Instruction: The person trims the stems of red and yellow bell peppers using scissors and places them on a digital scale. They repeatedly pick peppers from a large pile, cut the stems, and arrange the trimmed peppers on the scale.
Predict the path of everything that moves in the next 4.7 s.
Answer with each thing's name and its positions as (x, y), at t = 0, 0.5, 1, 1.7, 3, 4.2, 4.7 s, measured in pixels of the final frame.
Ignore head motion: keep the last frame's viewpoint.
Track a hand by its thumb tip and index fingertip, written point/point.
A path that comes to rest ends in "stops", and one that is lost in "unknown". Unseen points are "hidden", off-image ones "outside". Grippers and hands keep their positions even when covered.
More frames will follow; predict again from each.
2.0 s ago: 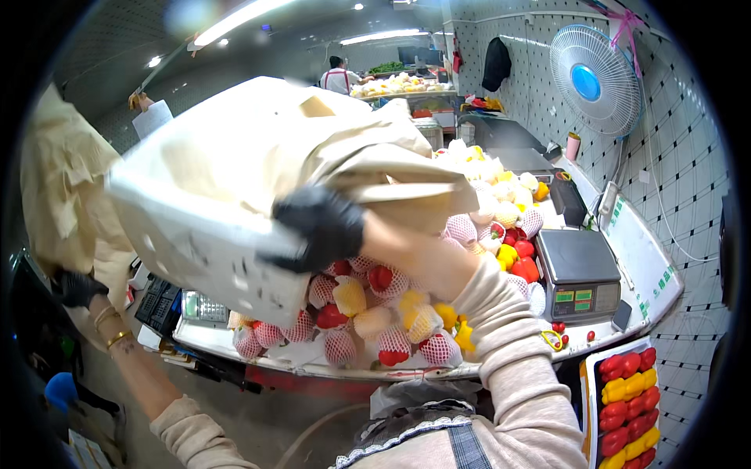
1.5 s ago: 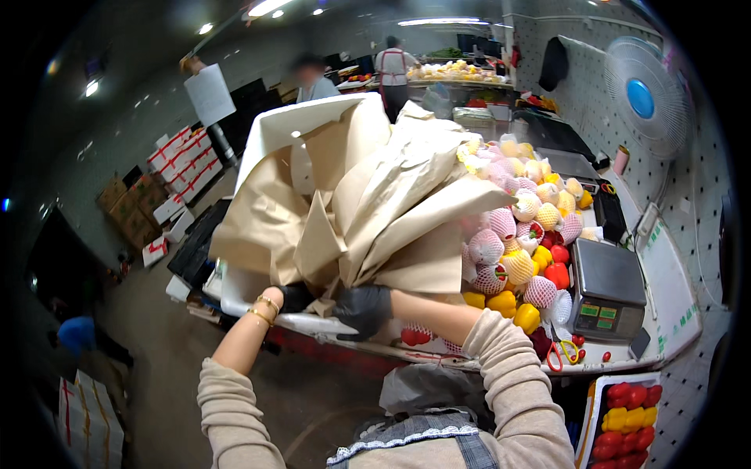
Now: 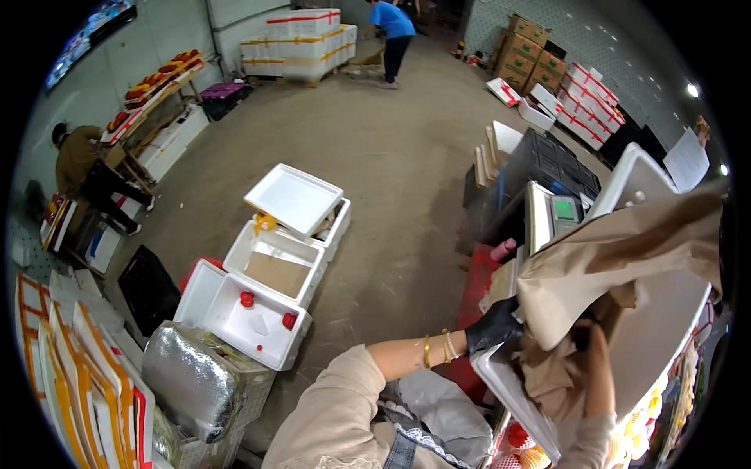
white foam box: (604, 317) (430, 244) (432, 204) (393, 176) (313, 184) stops
large brown paper sheet: (610, 258) (466, 179) (462, 219) (438, 204) (349, 216) stops
crumpled brown paper liner: (557, 369) (438, 285) (447, 257) (409, 219) hidden hidden hidden
white foam lid with loose yellow tape: (293, 197) (293, 197) (293, 197) (296, 180) (299, 139) (315, 169) (294, 167)
left hand: (529, 326)/(535, 293) (389, 283)/(395, 280) (385, 246)/(383, 238) (289, 215)/(283, 208) (271, 160)/(276, 155) (312, 241)/(310, 244) (362, 208)/(353, 206)
right hand: (577, 319)/(594, 294) (467, 266)/(474, 234) (489, 252)/(500, 242) (433, 217)/(441, 216) (386, 231)/(386, 233) (307, 151)/(309, 139) (323, 211)/(319, 211)

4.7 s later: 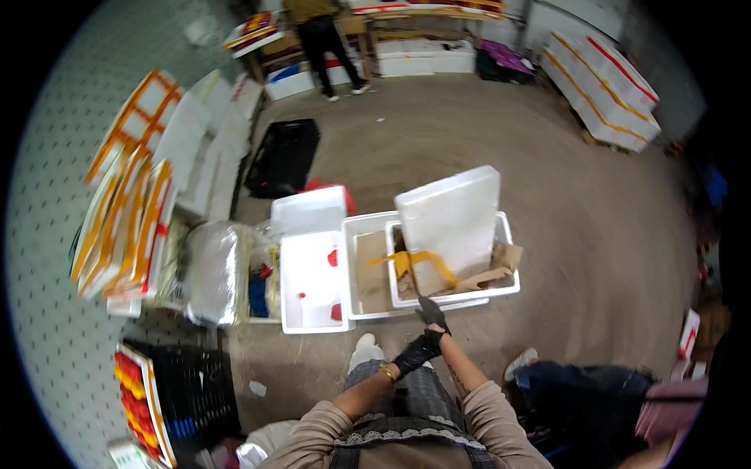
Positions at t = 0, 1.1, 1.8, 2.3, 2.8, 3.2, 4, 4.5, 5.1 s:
white foam lid with orange rim: (100, 217) (100, 217) (101, 217) (65, 275) (111, 386) (148, 411) (132, 425) (126, 439) (126, 439)
left hand: (438, 351)/(438, 337) (235, 415)/(237, 410) (162, 400)/(167, 395) (157, 398)/(161, 390) (195, 424)/(198, 419) (238, 441)/(240, 440) outside outside outside
right hand: (418, 305)/(421, 294) (230, 411)/(240, 414) (107, 234)/(93, 217) (68, 284)/(63, 271) (109, 376)/(100, 375) (150, 380)/(141, 386) (139, 443)/(137, 445) outside/(156, 467) (155, 448)/(142, 445)

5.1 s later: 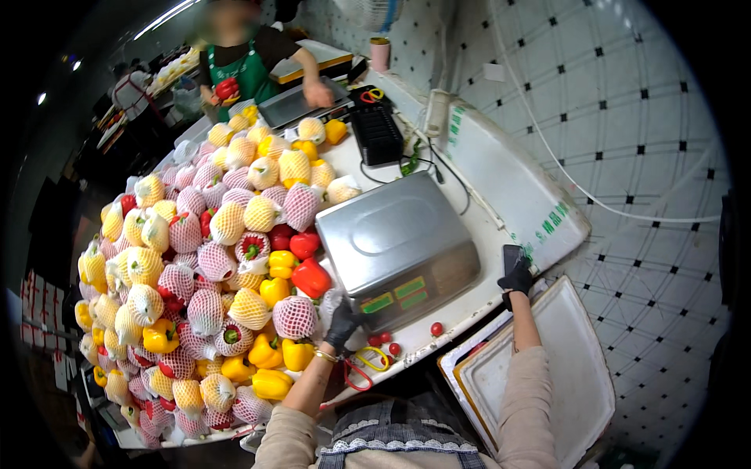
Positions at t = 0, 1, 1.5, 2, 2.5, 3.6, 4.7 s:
black plastic tray: hidden (376, 134) (375, 132) (388, 130) (374, 138) (393, 212) (393, 212)
black plastic tray: hidden hidden hidden hidden (366, 96) (358, 123) (358, 123)
red bell pepper: hidden hidden (301, 212) (290, 262) (295, 271) (312, 352) (352, 372)
white foam net sleeve: hidden hidden (300, 197) (274, 258) (290, 267) (315, 443) hidden
left hand: (365, 313)/(352, 293) (310, 215)/(322, 194) (287, 208)/(287, 202) (259, 246)/(269, 241) (284, 263)/(275, 258) (297, 444)/(299, 437) (271, 438)/(265, 437)
right hand: (500, 284)/(525, 256) (368, 136)/(375, 142) (364, 146)/(366, 145) (370, 123)/(372, 109) (391, 133)/(387, 125) (323, 323)/(300, 338) (359, 355)/(344, 359)

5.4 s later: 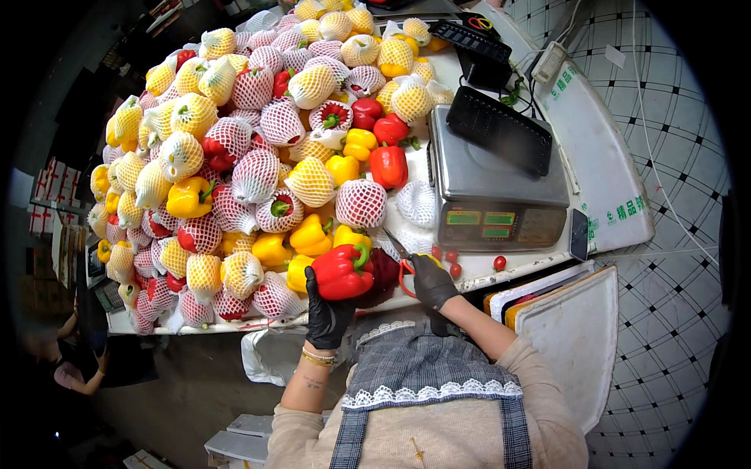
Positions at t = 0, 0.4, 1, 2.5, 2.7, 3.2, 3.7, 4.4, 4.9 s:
black plastic tray: (499, 131) (499, 131) (499, 131) (505, 165) stops
red bell pepper: (341, 272) (340, 251) (358, 250) (478, 146) stops
orange-handled scissors: (405, 265) (423, 278) (422, 278) (506, 156) (503, 158) (547, 183) (560, 184) (498, 203) (409, 192)
yellow bell pepper: (181, 156) (181, 156) (181, 156) (181, 156) (181, 156) (181, 156) (181, 156) (201, 169) (368, 197)
white foam net sleeve: (181, 156) (181, 156) (181, 156) (181, 156) (181, 156) (181, 156) (181, 156) (208, 183) (371, 183)
left hand: (304, 273)/(335, 255) (310, 259)/(328, 241) (335, 251)/(341, 236) (456, 171)/(443, 150) (450, 164)/(447, 145) (415, 90)/(405, 66) (342, 86)/(316, 54) (192, 186)/(187, 167) (388, 237)/(347, 185)
right hand: (418, 277)/(413, 258) (419, 294)/(412, 263) (418, 285)/(411, 271) (478, 148)/(495, 141) (481, 156)/(497, 140) (538, 172)/(537, 159) (551, 179)/(555, 166) (474, 203)/(471, 176) (381, 203)/(381, 166)

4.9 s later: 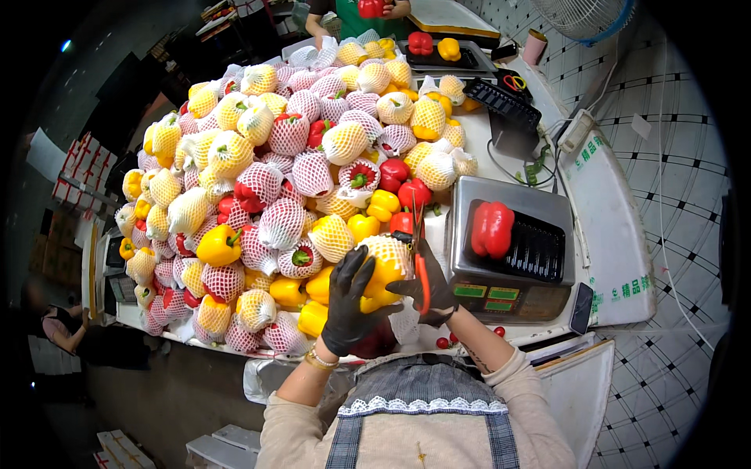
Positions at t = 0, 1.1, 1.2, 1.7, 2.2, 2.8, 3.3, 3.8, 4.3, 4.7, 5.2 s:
orange-handled scissors: (419, 267) (412, 333) (412, 331) (415, 317) (525, 299) (541, 238) (568, 249) (505, 306) (448, 299) (477, 290) (577, 287)
yellow bell pepper: (380, 270) (343, 298) (347, 301) (360, 282) (519, 290) (523, 236) (527, 232) stops
white foam net sleeve: (386, 253) (421, 295) stops
red bell pepper: (402, 224) (402, 224) (402, 224) (402, 224) (402, 224) (402, 224) (411, 231) (415, 226) (397, 276) (443, 282) (562, 261)
left hand: (394, 306)/(362, 259) (358, 327)/(302, 284) (365, 326)/(311, 286) (337, 293)/(329, 271) (491, 331)/(489, 278) (484, 260)/(491, 204) (418, 211)/(403, 209) (421, 251)/(396, 212) (407, 302)/(375, 254) (428, 294)/(438, 283) (485, 354)/(503, 346)
right hand: (391, 275)/(397, 239) (399, 336)/(400, 319) (398, 335)/(399, 322) (407, 318)/(409, 310) (505, 302)/(501, 287) (525, 232)/(530, 224) (561, 235)/(562, 224) (489, 295)/(501, 273) (435, 301)/(446, 291) (460, 310)/(455, 286) (553, 272)/(572, 263)

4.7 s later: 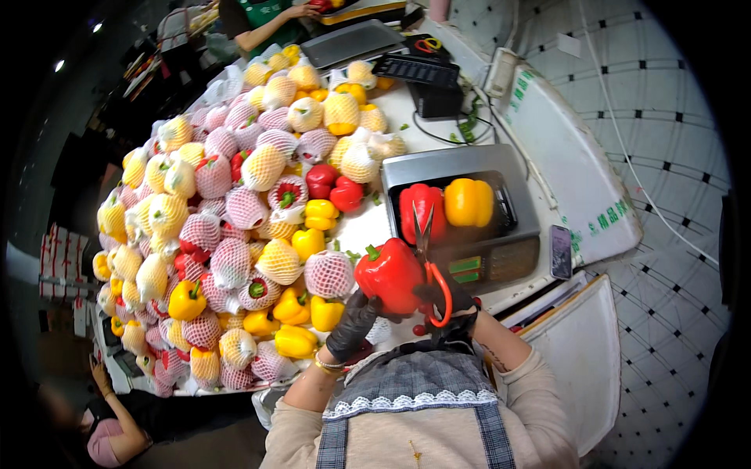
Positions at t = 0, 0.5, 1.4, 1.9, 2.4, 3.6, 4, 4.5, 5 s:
black plastic tray: (455, 211) (455, 211) (455, 211) (455, 211) (455, 211) (441, 216) (504, 237) (581, 385) (594, 411)
red bell pepper: (422, 213) (422, 213) (422, 213) (422, 213) (422, 213) (406, 213) (492, 232) (593, 364) (602, 391)
orange-handled scissors: (431, 272) (542, 238) (544, 224) (525, 202) (569, 240) (498, 204) (553, 241) (588, 420) (597, 441)
yellow bell pepper: (468, 203) (468, 203) (468, 203) (468, 203) (468, 203) (451, 199) (534, 230) (602, 384) (610, 407)
red bell pepper: (390, 276) (517, 215) (498, 191) (498, 191) (498, 191) (486, 202) (549, 236) (596, 407) (605, 427)
left hand: (372, 294)/(386, 277) (460, 333)/(477, 320) (361, 252)/(365, 241) (365, 184)/(354, 144) (331, 109)/(342, 86) (384, 201)/(384, 190) (449, 210)/(443, 180) (590, 362)/(598, 340) (600, 387)/(609, 370)
right hand: (417, 298)/(409, 273) (509, 231)/(531, 213) (543, 214)/(538, 199) (512, 194)/(531, 180) (567, 228)/(570, 215) (489, 194)/(497, 192) (548, 232)/(557, 231) (599, 409)/(597, 410) (607, 438)/(609, 437)

